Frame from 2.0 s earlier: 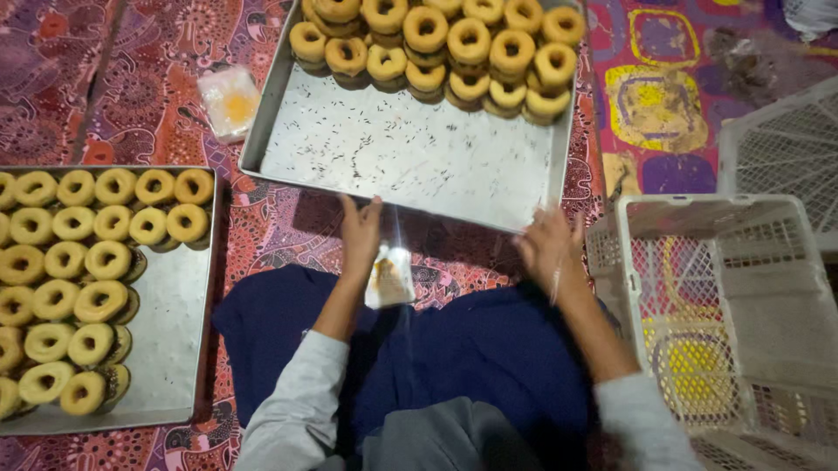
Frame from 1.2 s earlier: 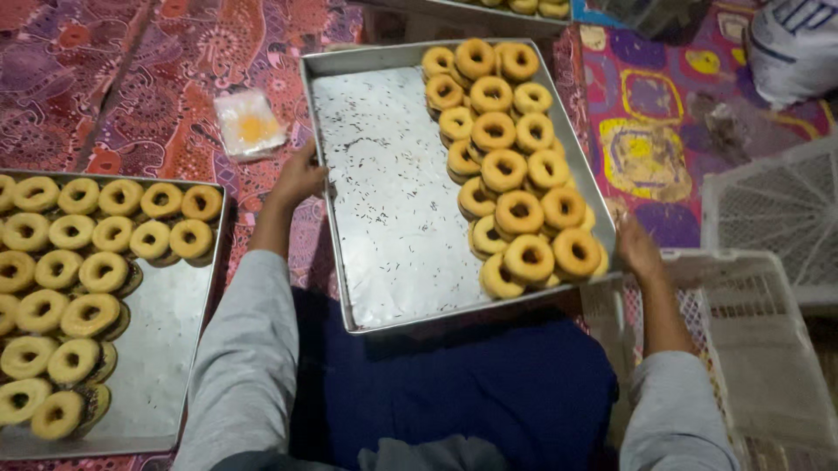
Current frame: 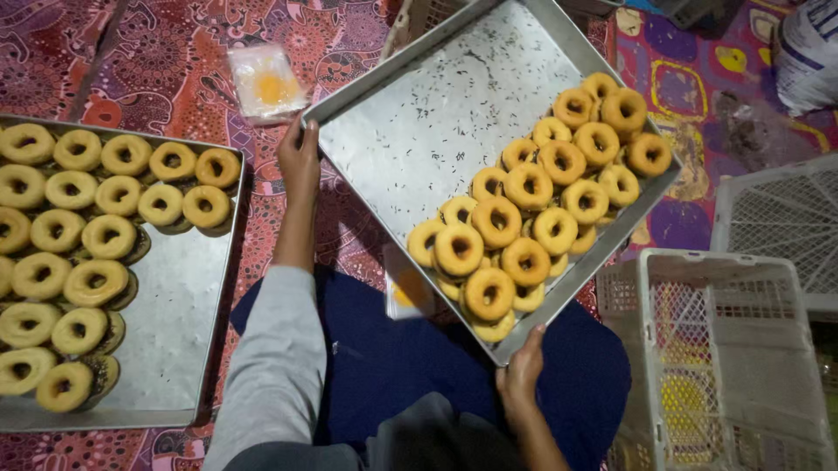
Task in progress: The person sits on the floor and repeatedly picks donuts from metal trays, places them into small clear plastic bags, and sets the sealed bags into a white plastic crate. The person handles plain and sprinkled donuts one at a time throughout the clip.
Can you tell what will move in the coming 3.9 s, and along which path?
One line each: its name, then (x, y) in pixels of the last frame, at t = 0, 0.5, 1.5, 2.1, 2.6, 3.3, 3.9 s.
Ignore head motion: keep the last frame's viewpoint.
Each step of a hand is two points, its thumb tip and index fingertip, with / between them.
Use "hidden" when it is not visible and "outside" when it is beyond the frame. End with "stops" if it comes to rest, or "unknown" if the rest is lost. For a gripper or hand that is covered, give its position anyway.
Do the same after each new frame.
metal tray of stacked donuts: (498, 160) (480, 168) (475, 137) (481, 165) stops
clear bag with yellow logo: hidden hidden hidden (408, 281) (409, 284) (444, 235) (389, 200)
left hand: (313, 125)/(301, 115) (295, 131)/(331, 118) (315, 196)/(308, 195) (367, 218)/(355, 219) (393, 266)/(396, 263) (441, 283)/(442, 266) (342, 187)/(363, 184)
right hand: (543, 324)/(522, 311) (474, 331)/(464, 318) (471, 231)/(448, 227) (535, 214)/(538, 225) (414, 286)/(428, 274) (437, 276)/(433, 245) (465, 146)/(497, 100)

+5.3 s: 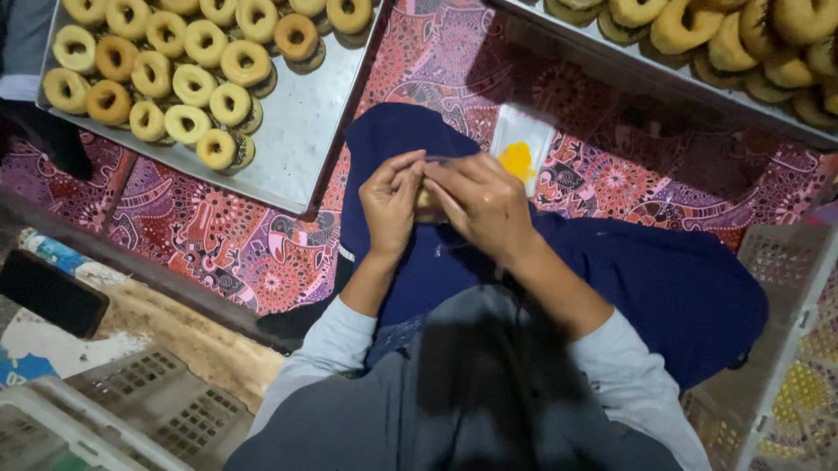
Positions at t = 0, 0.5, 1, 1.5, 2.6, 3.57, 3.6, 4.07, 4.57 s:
clear bag with yellow logo: (429, 190) (435, 173) (386, 210) (423, 241) (436, 217) (564, 160) (573, 157) (579, 163) (586, 170)
sprinkled ring donut: (427, 199) (435, 185) (366, 225) (425, 255) (436, 221) (564, 160) (573, 157) (579, 163) (586, 170)
clear bag with yellow logo: hidden hidden hidden (525, 150) (525, 150) (525, 150) (525, 150) (519, 152) (556, 120)
left hand: (418, 166)/(426, 158) (416, 177)/(416, 157) (421, 206)/(401, 175) (402, 187)/(406, 177) (409, 187)/(427, 178) (524, 139)/(523, 122) (527, 134)/(531, 109) (508, 136)/(515, 126) (571, 100)/(563, 64)
right hand: (439, 189)/(434, 170) (461, 211)/(462, 165) (448, 189)/(440, 179) (426, 215)/(428, 210) (458, 208)/(454, 176) (578, 145)/(578, 136) (593, 143)/(592, 135) (569, 118)/(568, 120) (592, 99)/(590, 93)

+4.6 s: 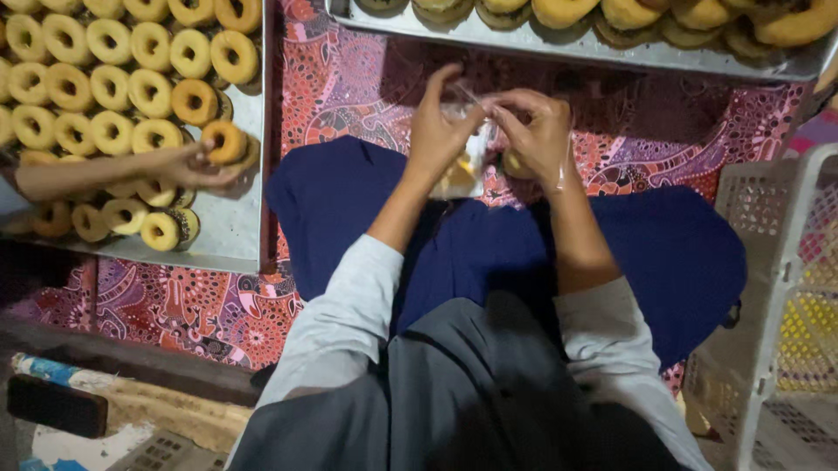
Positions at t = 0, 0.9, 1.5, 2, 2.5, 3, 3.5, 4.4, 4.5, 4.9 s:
clear bag with yellow logo: (463, 137) (475, 6) (492, 64) (362, 236) (344, 267) (349, 253) (334, 212) (499, 172) stops
sprinkled ring donut: hidden outside (512, 101) (360, 248) (341, 274) (350, 265) (333, 213) (499, 172) stops
clear bag with yellow logo: hidden hidden hidden hidden (455, 164) (455, 164) (455, 164) (455, 164) (458, 152) (453, 126)
left hand: (477, 109)/(458, 75) outside (430, 50)/(494, 13) (343, 222)/(349, 213) (336, 237)/(338, 224) (296, 228)/(298, 203) (309, 225)/(321, 229) (452, 150)/(458, 136) (466, 149)/(471, 133) (435, 110)/(423, 82)
right hand: (496, 105)/(494, 98) outside (485, 106)/(529, 32) (384, 218)/(388, 209) (349, 218)/(327, 199) (386, 223)/(371, 211) (386, 198)/(384, 205) (512, 122)/(540, 109) (486, 123)/(501, 118) (492, 137)/(504, 110)

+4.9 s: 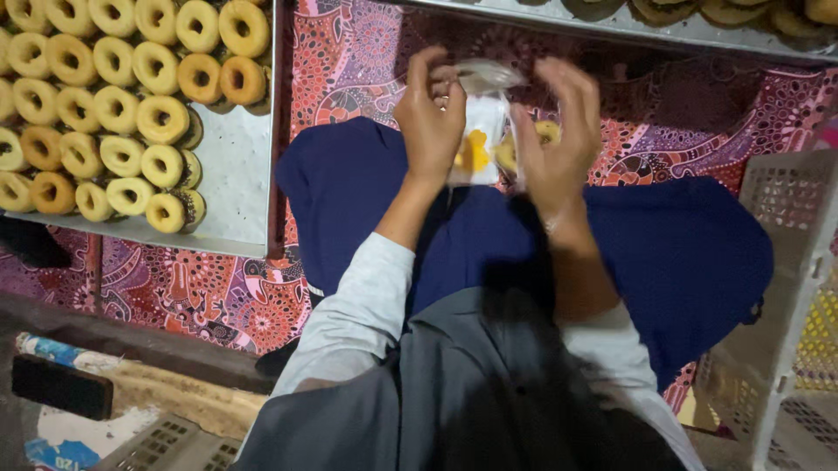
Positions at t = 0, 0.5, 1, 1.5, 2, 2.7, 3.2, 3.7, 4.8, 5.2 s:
clear bag with yellow logo: (479, 98) (504, 41) outside (504, 23) (375, 221) (341, 283) (361, 260) (358, 247) (566, 144) outside
sprinkled ring donut: hidden hidden outside (576, 91) (406, 244) (298, 341) (343, 297) (347, 267) (573, 146) outside
clear bag with yellow logo: hidden hidden hidden hidden hidden hidden (468, 148) (468, 148) (468, 148) (464, 107)
left hand: (457, 81)/(446, 50) (492, 75)/(446, 17) outside (471, 9)/outside (395, 203)/(395, 188) (363, 223)/(369, 214) (310, 210)/(338, 191) (340, 217)/(345, 230) (514, 137)/(523, 134) (455, 79)/(452, 56)
right hand: (522, 111)/(538, 81) (509, 119)/(526, 71) outside (514, 85)/(559, 26) (418, 203)/(410, 182) (389, 174)/(376, 144) (402, 218)/(391, 200) (410, 194)/(414, 200) (544, 134)/(558, 117) outside

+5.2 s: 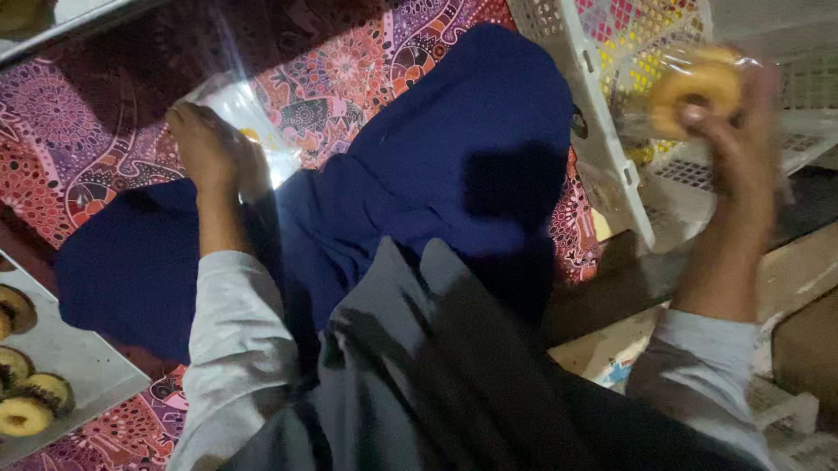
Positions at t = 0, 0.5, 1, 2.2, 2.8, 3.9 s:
clear bag with yellow logo: (700, 92) (675, 116) (651, 139) stops
sprinkled ring donut: (697, 97) (673, 119) (651, 139) stops
clear bag with yellow logo: (242, 131) (236, 140) (199, 156) outside (39, 209) (159, 304)
sprinkled ring donut: hidden hidden hidden (1, 169) (99, 201) (173, 309)
left hand: (212, 113)/(190, 96) (269, 135)/(270, 117) (170, 139)/(97, 107) outside (89, 201)/(49, 151) (145, 307)/(137, 290)
right hand: (682, 120)/(712, 61) (610, 68)/(607, 43) (228, 167)/(194, 129) (62, 167)/outside (90, 195)/(47, 123) (188, 198)/(168, 183)

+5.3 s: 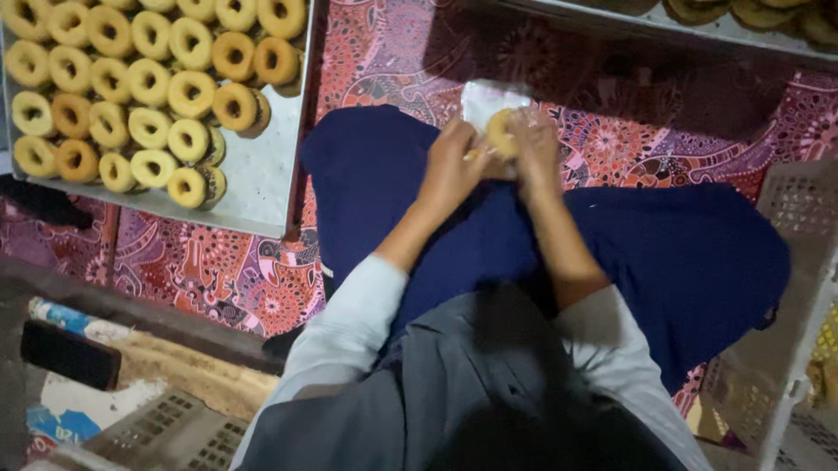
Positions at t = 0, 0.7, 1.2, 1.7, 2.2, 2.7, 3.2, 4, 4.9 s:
clear bag with yellow logo: (504, 133) hidden hidden (560, 142) (560, 142) (560, 142) (560, 142) (560, 142) hidden
sprinkled ring donut: (504, 133) hidden hidden (560, 142) (560, 142) (560, 142) (560, 142) (560, 142) hidden
clear bag with yellow logo: (490, 118) (498, 122) (504, 36) (446, 6) (478, 26) (403, 142) (389, 205) (394, 192) (555, 137)
sprinkled ring donut: hidden hidden hidden outside (504, 53) (407, 153) (383, 214) (391, 199) (556, 136)
left hand: (481, 148)/(475, 138) (501, 91)/(481, 31) (494, 51)/outside outside (465, 25)/outside (407, 162)/(411, 148) (373, 181)/(375, 168) (352, 179)/(362, 178) (490, 127)/(496, 109)
right hand: (516, 123)/(514, 123) (528, 96)/(531, 81) (514, 92)/(521, 58) outside (484, 79)/(520, 7) (437, 162)/(431, 140) (388, 201)/(358, 178) (418, 163)/(406, 165) (568, 96)/(603, 87)

